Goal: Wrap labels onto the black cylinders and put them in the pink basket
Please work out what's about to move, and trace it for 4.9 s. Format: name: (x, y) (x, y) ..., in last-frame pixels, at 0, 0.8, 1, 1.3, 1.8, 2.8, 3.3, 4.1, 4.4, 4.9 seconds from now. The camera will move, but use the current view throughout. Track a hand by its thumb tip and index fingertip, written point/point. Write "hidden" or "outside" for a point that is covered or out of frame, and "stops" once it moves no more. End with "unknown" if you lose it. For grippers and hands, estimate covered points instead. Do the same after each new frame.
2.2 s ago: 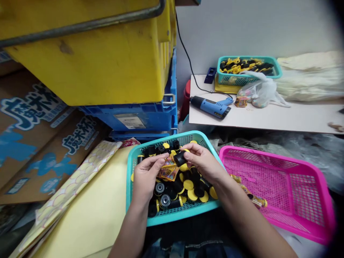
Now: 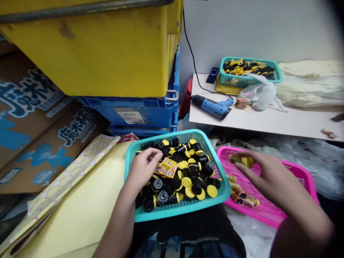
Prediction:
black cylinder with yellow cap: hidden (197, 160) (191, 165) (190, 163) (192, 150) (177, 168) (240, 157) hidden hidden hidden
orange printed label sleeve: (168, 167) (170, 161) (173, 164) (173, 162) (172, 158) (176, 168) (235, 156) hidden hidden hidden
black cylinder with yellow cap: hidden hidden hidden hidden hidden hidden hidden (182, 146) (188, 166) (193, 164)
orange printed label sleeve: hidden hidden hidden hidden hidden hidden hidden (161, 157) (167, 153) (176, 158)
left hand: (166, 157)/(165, 153) (168, 165)/(164, 173) (169, 168)/(167, 176) (171, 158)/(166, 149) (167, 156)/(168, 155) (185, 173)/(182, 161) (163, 153)/(167, 150) (160, 155)/(158, 159) (167, 152)/(159, 151) (175, 159)/(168, 147)
right hand: (229, 165)/(232, 156) (196, 144)/(185, 155) (178, 160)/(175, 163) (174, 159)/(179, 165) (196, 153)/(191, 144) (186, 162)/(175, 157) (230, 164)/(228, 150) (182, 149)/(180, 144) (179, 153)/(174, 152) (177, 159)/(182, 168)

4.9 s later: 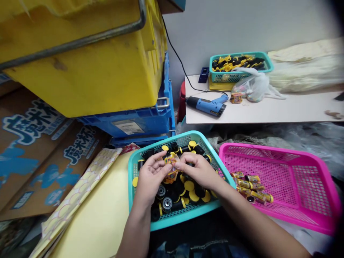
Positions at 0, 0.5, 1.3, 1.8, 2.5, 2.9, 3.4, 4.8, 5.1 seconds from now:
black cylinder with yellow cap: (189, 168) (191, 153) (182, 159) (175, 170) (223, 170) (254, 170) stops
orange printed label sleeve: (172, 163) (170, 163) (172, 163) (171, 172) (222, 171) (254, 170) stops
black cylinder with yellow cap: hidden hidden hidden hidden hidden (173, 146) (185, 149) (184, 155) (181, 158)
orange printed label sleeve: hidden hidden hidden hidden hidden hidden (162, 163) (171, 164) (171, 164)
left hand: (172, 164)/(166, 153) (166, 160)/(164, 159) (170, 162)/(168, 157) (182, 175)/(177, 164) (166, 167)/(163, 164) (164, 166)/(163, 159) (156, 167)/(161, 156) (164, 160)/(166, 158) (165, 160)/(168, 157)
right hand: (174, 164)/(182, 172) (193, 155)/(188, 146) (184, 164)/(182, 155) (182, 163)/(172, 162) unknown

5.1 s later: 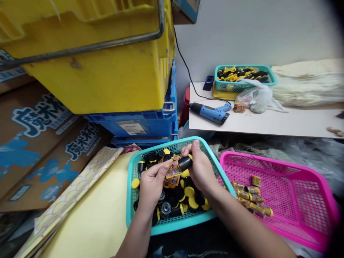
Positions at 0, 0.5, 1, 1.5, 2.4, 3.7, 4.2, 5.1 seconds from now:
black cylinder with yellow cap: (184, 163) (177, 174) (179, 177) (180, 182) hidden hidden hidden hidden
orange printed label sleeve: (174, 168) (172, 176) (175, 178) (176, 183) hidden hidden hidden hidden
orange printed label sleeve: hidden hidden hidden hidden (173, 178) (170, 167) (155, 163) (164, 164)
left hand: (168, 163)/(171, 161) (175, 174)/(176, 166) (183, 182)/(180, 171) (188, 187)/(185, 174) (167, 169)/(166, 167) (165, 161)/(160, 158) (155, 160)/(150, 156) (159, 160)/(162, 159)
right hand: (196, 141)/(184, 157) (209, 158)/(178, 147) (192, 167)/(167, 166) (191, 172)/(172, 167) unknown

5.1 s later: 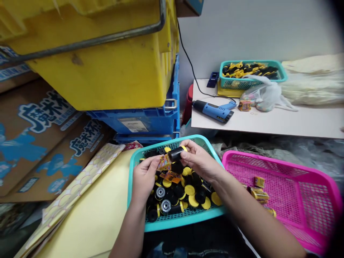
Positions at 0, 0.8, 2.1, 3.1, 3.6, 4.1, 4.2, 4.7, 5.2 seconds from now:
black cylinder with yellow cap: (177, 153) (169, 168) hidden hidden hidden hidden hidden hidden hidden
orange printed label sleeve: (164, 161) (166, 169) hidden hidden hidden hidden hidden hidden hidden
black cylinder with yellow cap: hidden hidden hidden hidden (182, 158) (198, 164) (198, 167) (204, 159) (196, 150)
orange printed label sleeve: hidden hidden (166, 164) (159, 157) (158, 159) (162, 161) (164, 162) (164, 156) (173, 151)
left hand: (159, 157)/(162, 157) (175, 172)/(171, 162) (164, 161)/(163, 164) (160, 157)/(153, 157) (161, 158)/(153, 151) (165, 159)/(156, 150) (167, 161)/(157, 151) (167, 153)/(160, 151) (173, 150)/(169, 149)
right hand: (181, 153)/(182, 149) (179, 159)/(169, 158) (181, 157)/(186, 159) (170, 173)/(169, 165) (180, 150)/(174, 144) (198, 154)/(191, 146) (200, 155)/(191, 151) (206, 149)/(195, 148) (198, 143)/(192, 143)

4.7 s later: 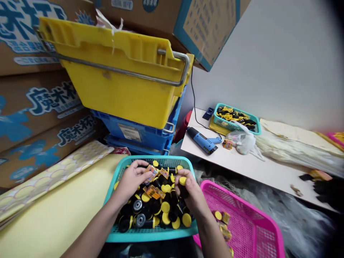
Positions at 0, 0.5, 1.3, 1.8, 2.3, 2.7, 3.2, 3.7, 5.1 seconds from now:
black cylinder with yellow cap: (183, 186) (181, 185) (178, 187) (173, 180) (181, 178) (175, 182) (165, 184) (162, 186) hidden
orange printed label sleeve: (150, 173) (159, 177) (153, 177) (155, 178) (162, 176) (162, 175) (160, 183) (158, 185) hidden
left hand: (155, 171)/(148, 167) (160, 170)/(156, 167) (159, 167)/(156, 166) (161, 171)/(159, 168) (163, 168)/(163, 168) (171, 167)/(171, 167) (182, 182)/(180, 171) (181, 183)/(177, 174) (158, 171)/(155, 175)
right hand: (187, 178)/(179, 173) (183, 170)/(178, 168) (190, 162)/(174, 162) (183, 169)/(176, 162) (187, 165)/(182, 160) (182, 176)/(184, 170) (185, 182)/(185, 172) (184, 173)/(173, 172) unknown

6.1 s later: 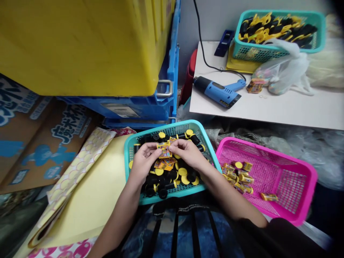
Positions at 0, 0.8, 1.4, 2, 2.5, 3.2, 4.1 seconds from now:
black cylinder with yellow cap: hidden (154, 139) (179, 137) (193, 148) (199, 149) (192, 142) (180, 153)
orange printed label sleeve: (164, 150) (144, 147) (157, 146) (166, 145) (168, 144) (173, 147) (176, 154)
left hand: (163, 150)/(158, 146) (142, 146)/(141, 146) (152, 144)/(150, 145) (160, 143)/(157, 144) (163, 142)/(160, 144) (169, 148)/(168, 147) (183, 157)/(179, 148)
right hand: (168, 148)/(171, 151) (155, 141)/(154, 135) (186, 140)/(175, 126) (193, 140)/(190, 138) (200, 137)/(193, 145) (199, 145)/(197, 136) (191, 150)/(179, 143)

